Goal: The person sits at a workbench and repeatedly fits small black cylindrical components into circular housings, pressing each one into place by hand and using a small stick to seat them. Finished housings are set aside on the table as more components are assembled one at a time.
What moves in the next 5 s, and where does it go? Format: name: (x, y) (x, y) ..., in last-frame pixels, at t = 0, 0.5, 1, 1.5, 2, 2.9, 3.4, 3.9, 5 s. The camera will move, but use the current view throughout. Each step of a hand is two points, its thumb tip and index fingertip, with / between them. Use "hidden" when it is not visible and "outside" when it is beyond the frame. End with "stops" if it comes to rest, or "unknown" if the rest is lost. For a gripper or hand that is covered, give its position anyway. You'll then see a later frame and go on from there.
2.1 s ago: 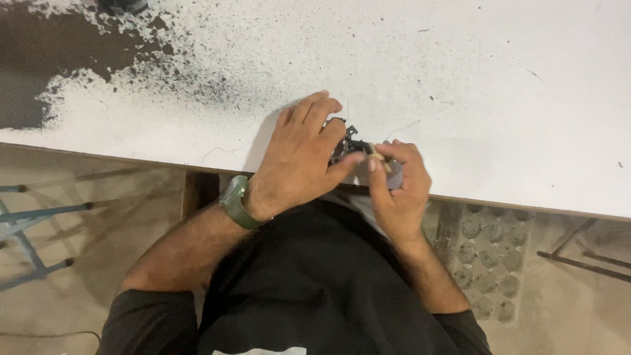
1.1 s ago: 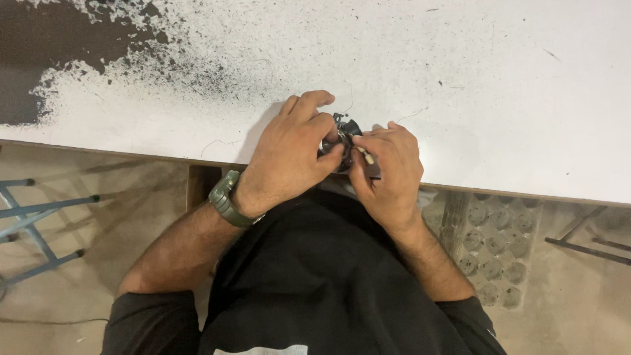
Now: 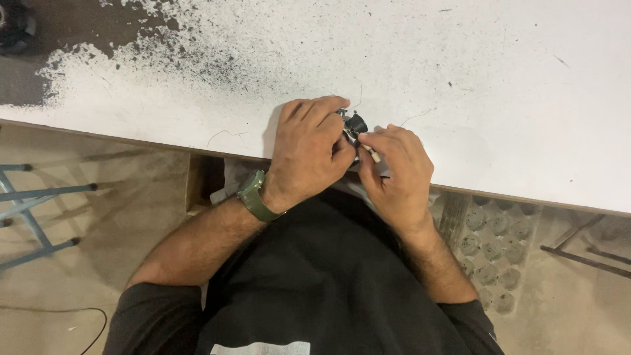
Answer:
small blade with taped handle: (369, 150) (366, 150) (370, 141) (372, 139) (367, 147) (373, 146) (377, 147) (598, 134) (383, 145)
black circular housing with metal hub: (345, 136) (346, 136) (337, 139) (336, 138) (344, 142) (352, 143) (362, 145) hidden hidden
left hand: (342, 137)/(339, 130) (343, 138)/(339, 134) (334, 124)/(336, 113) (334, 122)/(332, 113) (339, 131)/(339, 119) (336, 137)/(339, 123) (346, 155)/(347, 139) (173, 2)/outside (342, 124)/(334, 109)
right hand: (363, 148)/(365, 136) (362, 146)/(359, 136) (364, 137)/(365, 128) (364, 137)/(367, 127) (361, 146)/(362, 134) (366, 145)/(367, 134) (383, 149)/(382, 141) (587, 156)/(606, 140) (377, 145)/(383, 134)

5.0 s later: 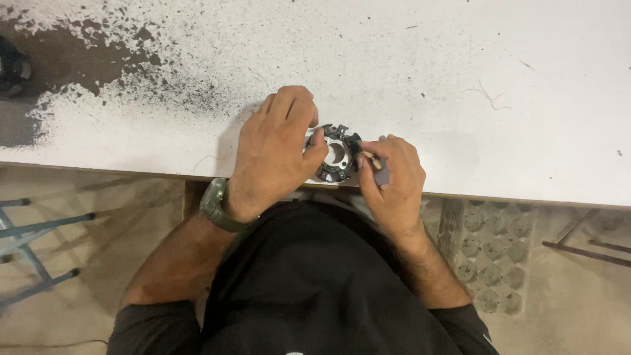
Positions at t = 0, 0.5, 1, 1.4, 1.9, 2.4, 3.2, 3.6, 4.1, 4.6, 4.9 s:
small blade with taped handle: (369, 156) (367, 166) (370, 164) (369, 169) (369, 167) (371, 157) (365, 169) (363, 170) (543, 122) (539, 117) (516, 118)
black circular housing with metal hub: (333, 153) (342, 155) (347, 152) (350, 152) (350, 152) (340, 159) (345, 163) (348, 162) (522, 115) hidden hidden
black circular housing with metal hub: (10, 68) (10, 68) (10, 68) (10, 68) (10, 68) (10, 68) (10, 68) (10, 68) (10, 68) outside (170, 84)
left hand: (326, 139)/(318, 125) (339, 157)/(337, 146) (344, 155)/(339, 145) (343, 156)/(340, 146) (343, 156)/(339, 147) (336, 143)/(334, 134) (337, 155)/(336, 143) (335, 164)/(335, 142) (293, 162)/(290, 152) (53, 57)/outside (216, 114)/(125, 21)
right hand: (363, 157)/(367, 146) (358, 162)/(362, 152) (362, 164)/(364, 152) (362, 164)/(362, 154) (363, 165)/(361, 154) (363, 156)/(367, 146) (358, 165)/(358, 154) (354, 161)/(354, 155) (531, 135)/(540, 127) (535, 134)/(550, 120) (517, 124)/(526, 118)

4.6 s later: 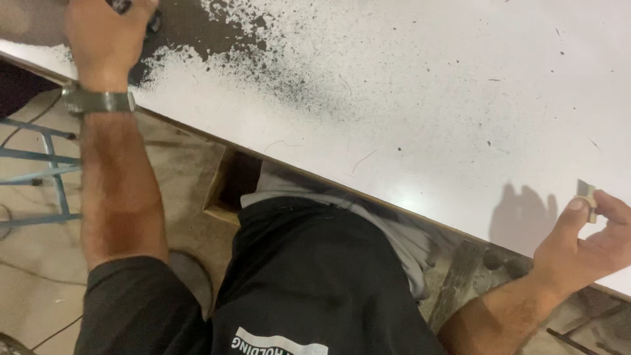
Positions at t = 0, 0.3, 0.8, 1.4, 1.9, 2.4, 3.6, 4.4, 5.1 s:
small blade with taped handle: (587, 197) (565, 192) (434, 191) (407, 197) (409, 195) (413, 198) (411, 189) (406, 203) (398, 202)
black circular housing with metal hub: (128, 12) (283, 69) (397, 185) (394, 179) (392, 175) (394, 178) (385, 186) stops
left hand: (161, 19)/outside (284, 106)/(245, 6) (373, 215)/(431, 155) (384, 182)/(384, 169) (384, 187)/(380, 180) (386, 182)/(385, 174) (386, 178)/(389, 168) (375, 180)/(380, 166) (371, 182)/(377, 168)
right hand: (578, 212)/(598, 204) (564, 197)/(575, 194) (431, 192)/(439, 184) (401, 193)/(408, 185) (402, 193)/(407, 183) (404, 194)/(410, 183) (402, 185)/(409, 174) (397, 196)/(402, 189) (394, 197)/(396, 191)

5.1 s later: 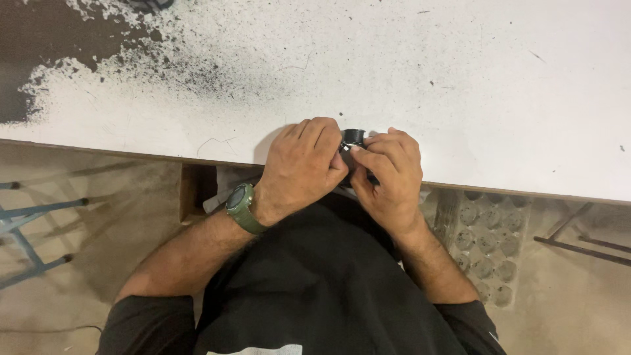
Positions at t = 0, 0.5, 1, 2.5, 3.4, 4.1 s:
small blade with taped handle: (365, 166) (497, 125) (381, 144) (368, 161) (382, 158) (378, 158)
black circular housing with metal hub: (352, 156) (622, 29) hidden hidden hidden hidden
black circular housing with metal hub: (150, 3) outside (328, 138) (348, 150) (346, 152) (348, 156)
left hand: (333, 153)/(334, 137) (175, 5)/outside (343, 168)/(317, 109) (346, 154)/(339, 149) (345, 143)/(343, 121) (342, 136)/(339, 130)
right hand: (360, 161)/(360, 155) (496, 136)/(502, 128) (381, 148)/(387, 137) (362, 160)/(364, 149) (371, 153)/(375, 143) (368, 152)/(372, 144)

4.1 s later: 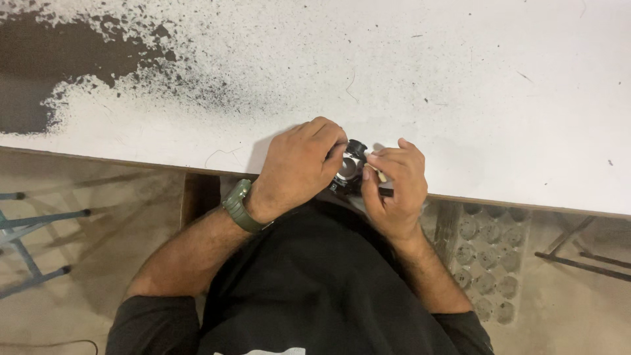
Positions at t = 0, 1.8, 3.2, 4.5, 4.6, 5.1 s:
small blade with taped handle: (377, 170) (498, 137) (362, 164) stops
right hand: (366, 165)/(370, 157) (501, 144)/(507, 141) (357, 162)/(359, 150) stops

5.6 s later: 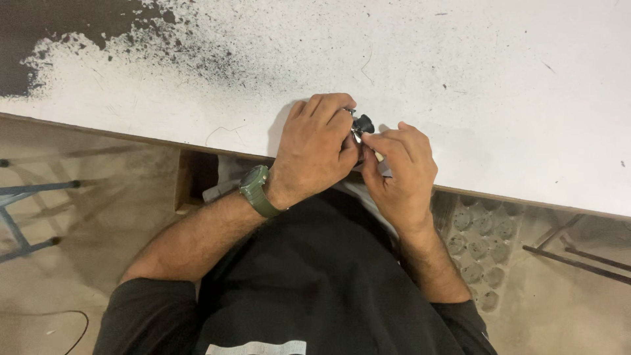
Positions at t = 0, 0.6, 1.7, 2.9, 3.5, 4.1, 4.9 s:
small blade with taped handle: (375, 153) (375, 142) (369, 152) (521, 122) (530, 122) (440, 118) (388, 134)
black circular housing with metal hub: (354, 136) (344, 140) (355, 143) hidden hidden hidden outside
black circular housing with metal hub: hidden hidden hidden hidden (121, 21) (278, 103) (345, 138)
left hand: (347, 137)/(344, 131) (343, 127)/(342, 115) (339, 141)/(343, 126) outside outside unknown
right hand: (367, 147)/(367, 137) (369, 140)/(371, 130) (361, 147)/(363, 140) (520, 131)/(529, 121) (526, 136)/(533, 118) (442, 126)/(445, 113) (389, 140)/(394, 129)

